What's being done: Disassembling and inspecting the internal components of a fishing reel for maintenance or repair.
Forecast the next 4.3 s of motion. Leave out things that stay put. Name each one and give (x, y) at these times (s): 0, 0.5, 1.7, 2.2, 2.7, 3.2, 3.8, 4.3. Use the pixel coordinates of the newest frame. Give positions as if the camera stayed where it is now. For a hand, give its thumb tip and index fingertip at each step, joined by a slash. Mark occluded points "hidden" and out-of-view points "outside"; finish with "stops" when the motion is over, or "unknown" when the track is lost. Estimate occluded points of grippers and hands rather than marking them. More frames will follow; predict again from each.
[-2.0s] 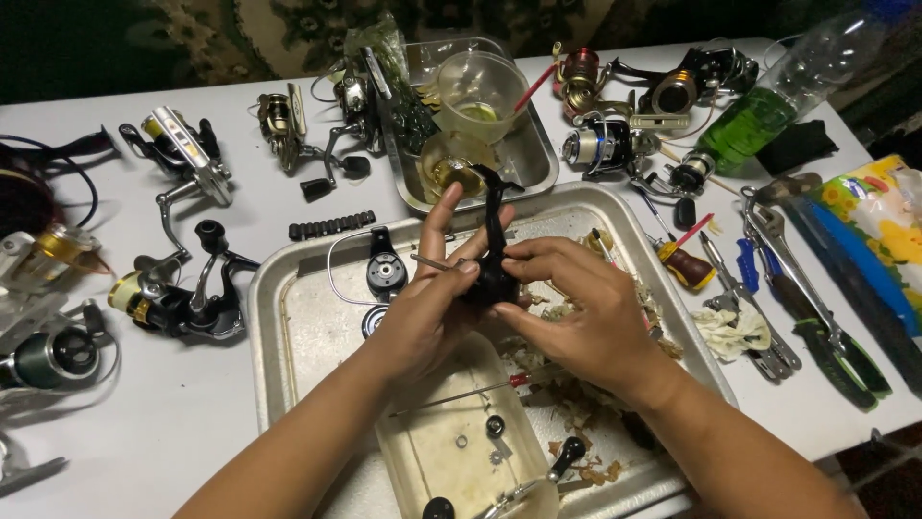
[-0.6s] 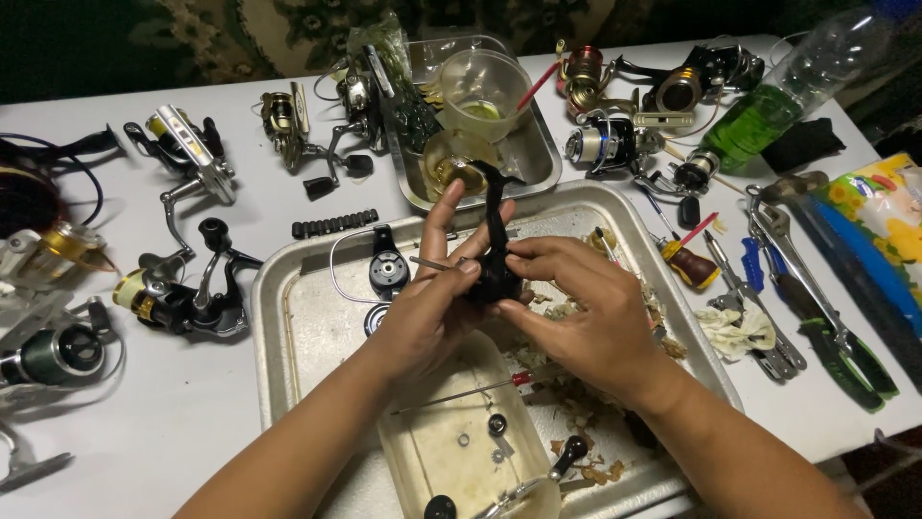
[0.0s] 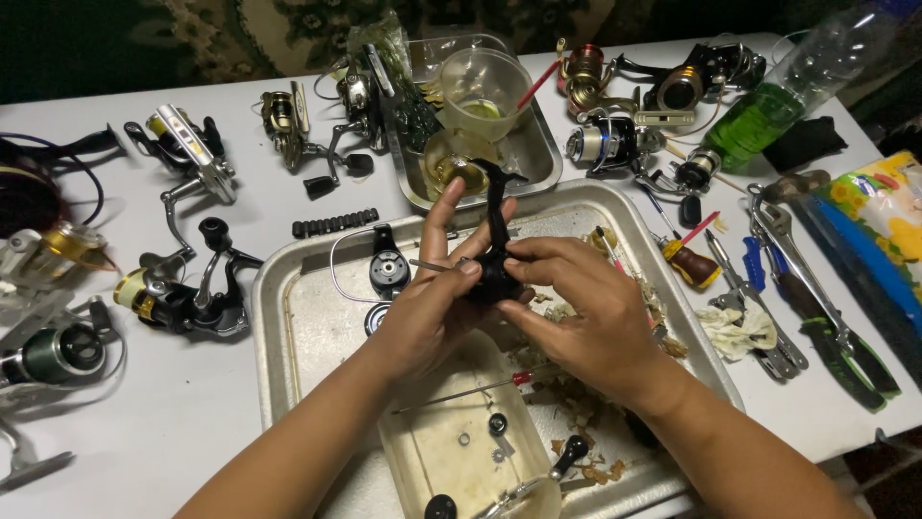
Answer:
black reel side cover: (500, 281) (500, 282) (509, 271) (526, 262) (523, 265) (510, 275) (505, 282) (508, 282)
left hand: (484, 264)/(459, 182) (479, 262)/(460, 181) (485, 264)/(473, 191) (494, 272)/(492, 215) (506, 276)/(505, 271) (487, 259)/(496, 235) (491, 263)/(498, 224) (492, 263)/(496, 217)
right hand: (498, 309)/(508, 270) (501, 308)/(507, 260) (514, 301)/(519, 248) (528, 296)/(532, 247) (526, 304)/(530, 253) (507, 308)/(514, 257) (498, 312)/(505, 262) (499, 311)/(508, 266)

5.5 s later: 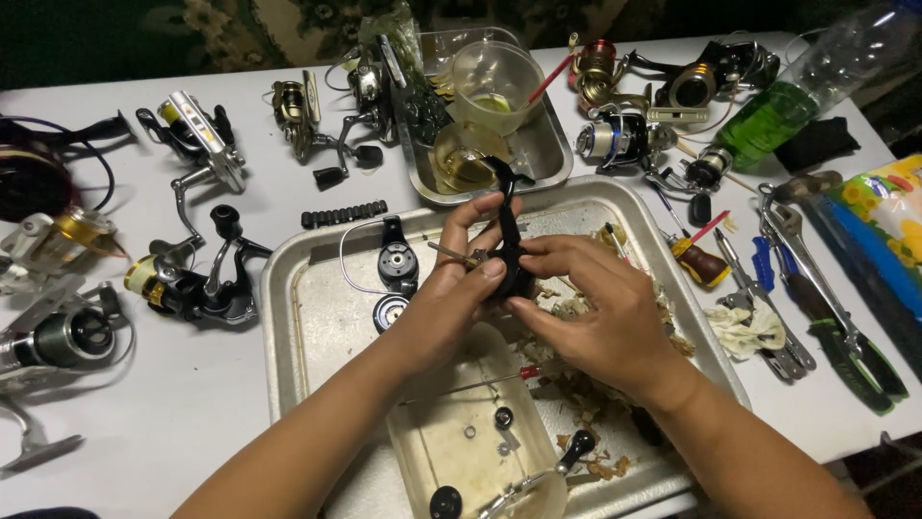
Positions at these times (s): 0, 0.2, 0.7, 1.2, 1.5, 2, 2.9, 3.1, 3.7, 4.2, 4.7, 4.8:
black fishing reel body: (507, 262) (508, 263) (507, 256) (510, 264) (511, 260) (510, 264) (512, 264) (512, 264) (517, 269) stops
left hand: (503, 264)/(502, 203) (499, 262)/(502, 201) (492, 253)/(495, 197) (500, 266)/(502, 198) (491, 262)/(501, 196) (504, 275)/(504, 194) (509, 270)/(496, 186) (513, 273)/(497, 187) (544, 311)/(493, 186) (537, 323)/(492, 202) (554, 328)/(489, 191) (552, 328)/(488, 192)
right hand: (510, 306)/(525, 268) (511, 306)/(524, 266) (519, 300)/(538, 252) (516, 309)/(531, 261) (520, 310)/(537, 263) (515, 308)/(528, 266) (517, 310)/(528, 272) (518, 309)/(529, 272) (527, 313)/(539, 279) (537, 311)/(541, 292) (538, 322)/(544, 295) (537, 321)/(545, 294)

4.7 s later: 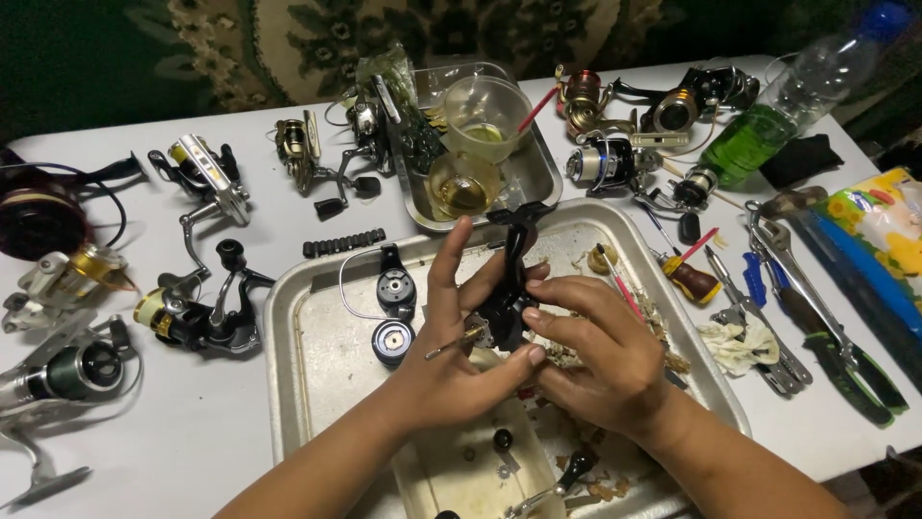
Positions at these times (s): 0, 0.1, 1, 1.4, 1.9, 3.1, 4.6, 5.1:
black fishing reel body: (506, 301) (506, 301) (505, 294) (498, 289) (498, 281) (498, 283) (499, 306) (498, 304)
black reel side cover: (513, 319) (513, 318) (511, 310) (505, 302) (511, 297) (512, 298) (505, 322) (502, 320)
left hand: (540, 351)/(473, 222) (538, 350)/(472, 224) (522, 332)/(463, 211) (516, 323)/(457, 209) (504, 291)/(445, 199) (501, 291)/(456, 203) (528, 339)/(451, 227) (513, 342)/(447, 227)
right hand: (526, 345)/(531, 318) (525, 343)/(532, 318) (508, 337)/(531, 308) (507, 334)/(516, 305) (509, 329)/(516, 287) (507, 330)/(518, 290) (510, 336)/(520, 322) (519, 338)/(521, 321)

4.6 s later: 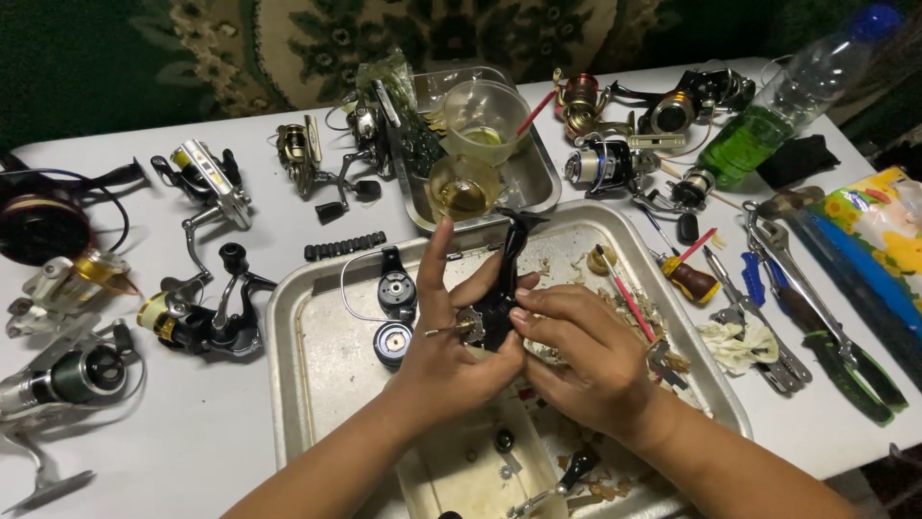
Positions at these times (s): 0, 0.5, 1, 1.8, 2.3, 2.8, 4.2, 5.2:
black reel side cover: (503, 321) (500, 320) (510, 306) (513, 310) (515, 310) (527, 309) (567, 313) (570, 318)
left hand: (526, 339)/(449, 228) (511, 342)/(444, 229) (495, 314)/(451, 207) (490, 309)/(461, 212) (490, 309)/(465, 209) (479, 309)/(457, 206) (478, 303)/(453, 213) (487, 309)/(472, 227)
right hand: (509, 336)/(518, 322) (517, 337)/(519, 320) (504, 333)/(505, 273) (515, 337)/(506, 289) (514, 337)/(509, 289) (514, 333)/(515, 283) (512, 327)/(513, 300) (523, 325)/(511, 302)

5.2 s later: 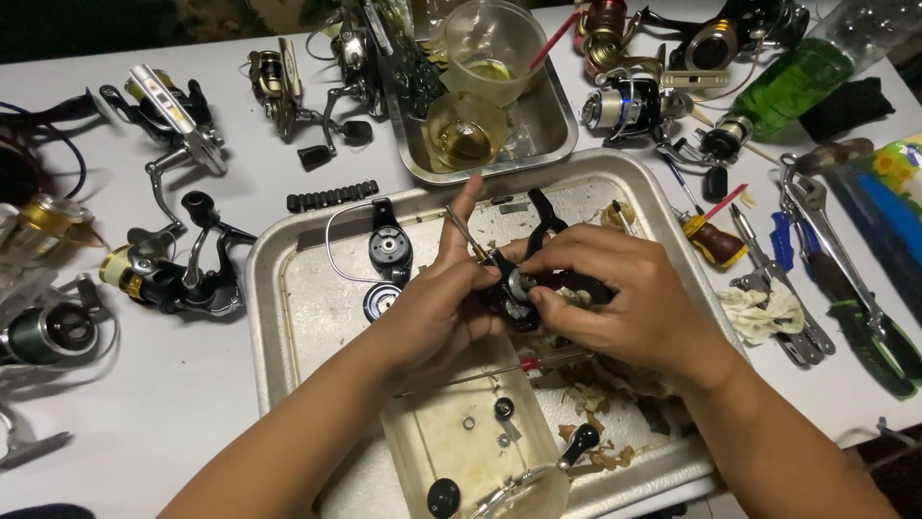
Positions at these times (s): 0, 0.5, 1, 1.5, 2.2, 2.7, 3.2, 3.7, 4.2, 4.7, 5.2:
black fishing reel body: (519, 283) (512, 284) (508, 266) (495, 250) (501, 248) (507, 252) (508, 255) (503, 251) stops
black reel side cover: (588, 287) (579, 293) (628, 251) (598, 222) (547, 242) (513, 265) (516, 268) (508, 263) (500, 269) stops
left hand: (492, 272)/(477, 177) (493, 272)/(471, 175) (484, 259)/(450, 166) (466, 245)/(435, 158) (479, 264)/(447, 153) (490, 274)/(454, 155) (490, 278)/(453, 154) (523, 278)/(436, 145) (522, 290)/(433, 140) (523, 295)/(422, 143) (534, 288)/(454, 146)
right hand: (533, 292)/(521, 266) (526, 294)/(518, 269) (573, 259)/(561, 222) (633, 209)/(569, 169) (533, 287)/(543, 201) (512, 293)/(519, 234) (511, 289)/(514, 238) (512, 300)/(528, 236) (517, 303)/(551, 231) (512, 305)/(553, 251) (522, 299)/(566, 184)

